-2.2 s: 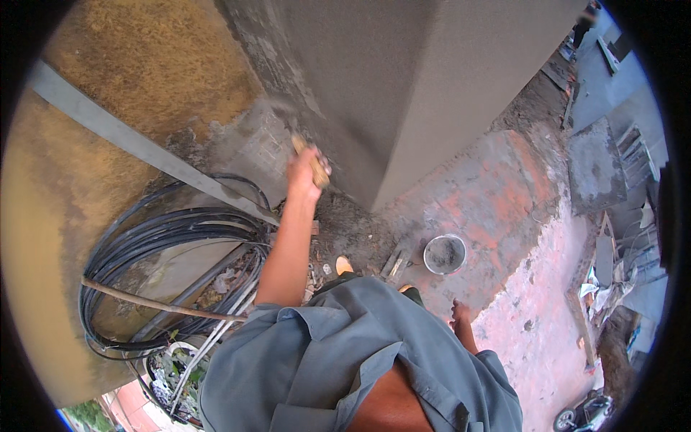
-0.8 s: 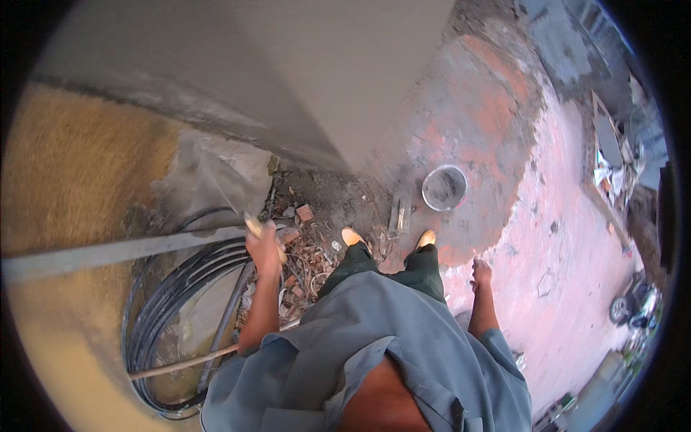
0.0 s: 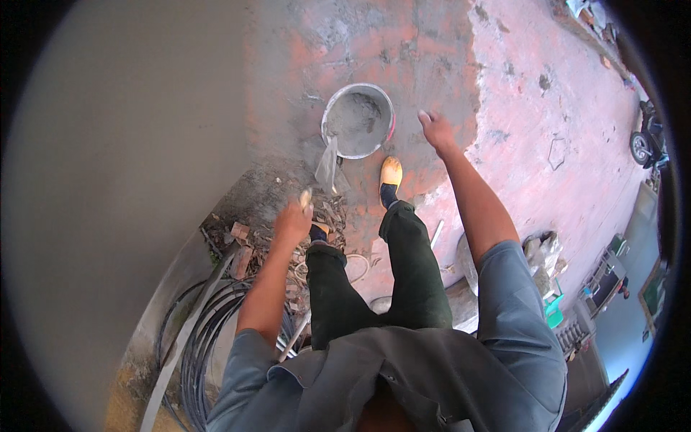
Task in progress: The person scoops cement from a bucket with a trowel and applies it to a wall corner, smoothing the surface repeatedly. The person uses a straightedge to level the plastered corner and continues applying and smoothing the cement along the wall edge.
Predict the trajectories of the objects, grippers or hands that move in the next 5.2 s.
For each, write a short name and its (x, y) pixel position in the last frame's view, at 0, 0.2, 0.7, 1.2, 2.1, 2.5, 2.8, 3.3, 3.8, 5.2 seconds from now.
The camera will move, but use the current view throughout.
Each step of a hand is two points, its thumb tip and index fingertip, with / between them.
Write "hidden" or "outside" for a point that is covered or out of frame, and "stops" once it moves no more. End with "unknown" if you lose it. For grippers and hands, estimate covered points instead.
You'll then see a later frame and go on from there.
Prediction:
pointed trowel with wooden handle: (322, 179) (327, 144) (322, 145) (333, 155) (362, 152) (333, 187) (314, 227) (249, 274) (200, 258) (151, 278)
round cement bucket: (358, 121) (358, 121) (348, 124) (337, 129) (358, 126) stops
left hand: (309, 207)/(296, 206) (314, 167)/(303, 166) (314, 159)/(305, 158) (325, 173)/(315, 171) (346, 179)/(340, 174) (329, 225)/(323, 218) (322, 267)/(318, 261) (284, 294)/(285, 292) (227, 257)/(230, 260) (166, 274)/(171, 273)
right hand: (420, 112)/(425, 114) (396, 96)/(401, 99) (380, 107)/(379, 105) (364, 111)/(362, 105) (407, 117)/(400, 121) (403, 153)/(407, 155) (396, 145)/(396, 151) (419, 143)/(424, 146) (418, 173)/(426, 172) (384, 202)/(392, 198)

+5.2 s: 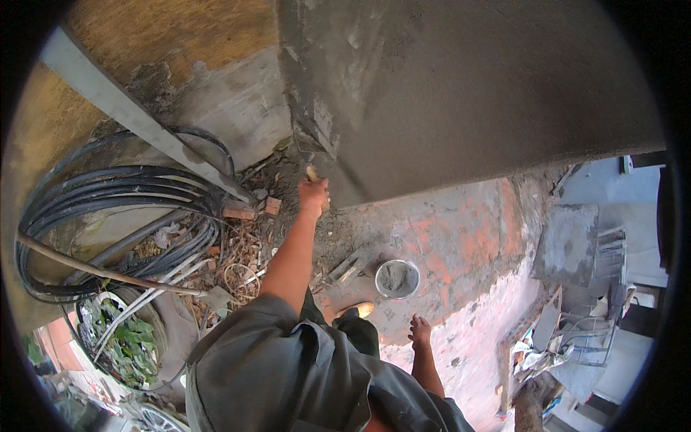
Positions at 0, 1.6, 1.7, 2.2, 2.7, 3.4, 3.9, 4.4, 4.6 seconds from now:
pointed trowel with wooden handle: (310, 151) (283, 35) (287, 66) (310, 144) (310, 119) (352, 264) hidden hidden hidden
long aluminium straightedge: (151, 132) (151, 132) (151, 132) (151, 132) (151, 132) (151, 132) (148, 57) (187, 3) outside
left hand: (327, 178)/(319, 178) (282, 73)/(264, 61) (288, 101)/(274, 91) (323, 163)/(314, 160) (327, 165)/(318, 164) (205, 188)/(195, 186) (175, 126)/(168, 120) (194, 98)/(188, 92) (213, 53)/(203, 47)
right hand: (414, 315)/(411, 317) (396, 317)/(395, 320) (394, 315)/(392, 317) (370, 316)/(370, 316) (377, 289)/(373, 292) (349, 257)/(338, 264) (407, 288)/(398, 289) (405, 296)/(397, 298) (403, 305)/(395, 307)

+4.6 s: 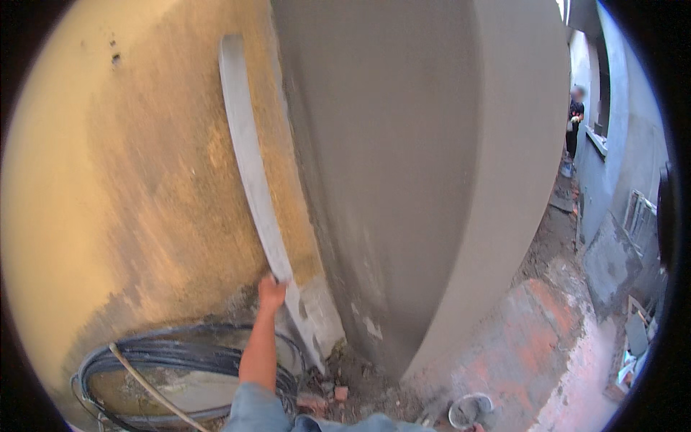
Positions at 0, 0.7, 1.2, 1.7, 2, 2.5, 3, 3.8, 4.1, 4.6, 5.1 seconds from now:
long aluminium straightedge: (261, 211) (312, 227) (322, 260) (320, 253) (325, 257) (318, 252) (329, 263) (325, 252) (344, 271) (348, 269) (347, 263)
left hand: (288, 280)/(279, 276) (318, 240)/(307, 240) (326, 269)/(315, 269) (325, 264)/(317, 263) (328, 270)/(320, 269) (324, 263)/(313, 262) (336, 274)/(327, 271) (330, 256)/(320, 255) (350, 283)/(342, 280) (353, 281)/(345, 277) (348, 265)/(336, 263)
right hand: (472, 417)/(466, 422) outside outside outside outside outside outside outside outside outside outside

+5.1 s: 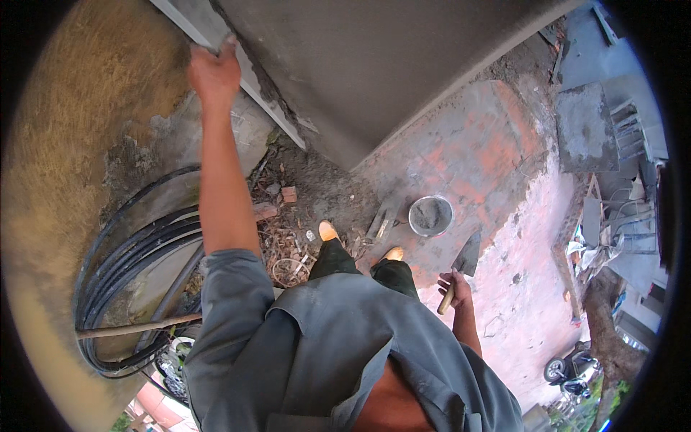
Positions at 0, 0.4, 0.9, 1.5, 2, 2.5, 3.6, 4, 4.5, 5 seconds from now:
pointed trowel with wooden handle: (461, 269) (460, 276) (459, 281) (457, 285) (463, 276) (461, 282) (459, 272) (456, 273) (456, 266) (457, 273)
long aluminium straightedge: (225, 45) (245, 53) (257, 73) (265, 80) (269, 89) (276, 90) (183, 45) (200, 51) (257, 70) (196, 47)
left hand: (236, 46)/(216, 49) (266, 61)/(245, 58) (286, 97)/(266, 88) (293, 106)/(283, 103) (307, 119)/(295, 114) (316, 123)/(306, 117) (174, 28)/(155, 30) (221, 60)/(208, 59) (286, 100)/(274, 92) (211, 51)/(198, 51)
right hand: (454, 270)/(445, 276) (453, 274)/(444, 281) (452, 281)/(444, 286) (449, 284)/(441, 290) (455, 277)/(447, 283) (452, 282)/(445, 288) (451, 272)/(444, 279) (448, 273)/(439, 278) (448, 267)/(440, 274) (449, 273)/(441, 278)

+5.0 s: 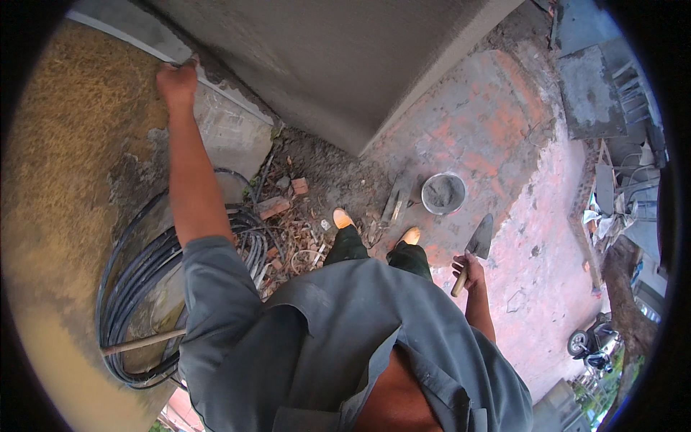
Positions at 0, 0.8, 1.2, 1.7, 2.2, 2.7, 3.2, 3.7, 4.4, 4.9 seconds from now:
pointed trowel with wooden handle: (475, 251) (477, 253) (479, 252) (481, 246) (474, 249) (471, 242) (485, 216) (527, 191) (450, 172) (429, 174)
long aluminium straightedge: (181, 56) (227, 79) (243, 77) (267, 69) (235, 159) (357, 179) (456, 95) (507, 59) (495, 124) hidden
left hand: (197, 57)/(185, 59) (260, 91)/(252, 89) (286, 101)/(276, 100) (300, 101)/(288, 105) (275, 161)/(266, 163) (416, 203)/(407, 200) (479, 156)/(470, 153) (512, 147)/(499, 139) (501, 116)/(503, 98) unknown
right hand: (467, 251)/(459, 256) (469, 253)/(461, 260) (470, 253)/(463, 259) (473, 248)/(466, 253) (464, 255)/(460, 257) (463, 247)/(461, 250) (476, 230)/(476, 225) (523, 215)/(516, 204) (454, 184)/(438, 186) (430, 176)/(417, 180)

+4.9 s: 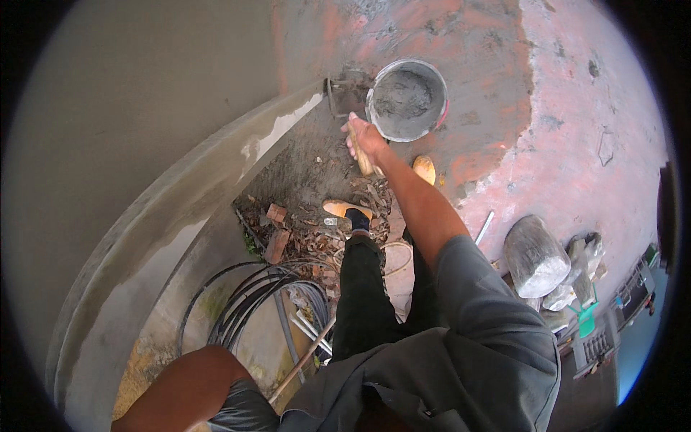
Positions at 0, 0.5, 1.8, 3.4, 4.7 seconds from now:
pointed trowel with wooden handle: (350, 110) (394, 140) (403, 225) (386, 276) (446, 351)
long aluminium straightedge: hidden hidden (227, 396) (265, 369) (270, 366)
right hand: (352, 114)/(344, 132) (398, 140)/(395, 154) (412, 242)/(423, 236) (402, 298)/(409, 287) (450, 369)/(444, 355)

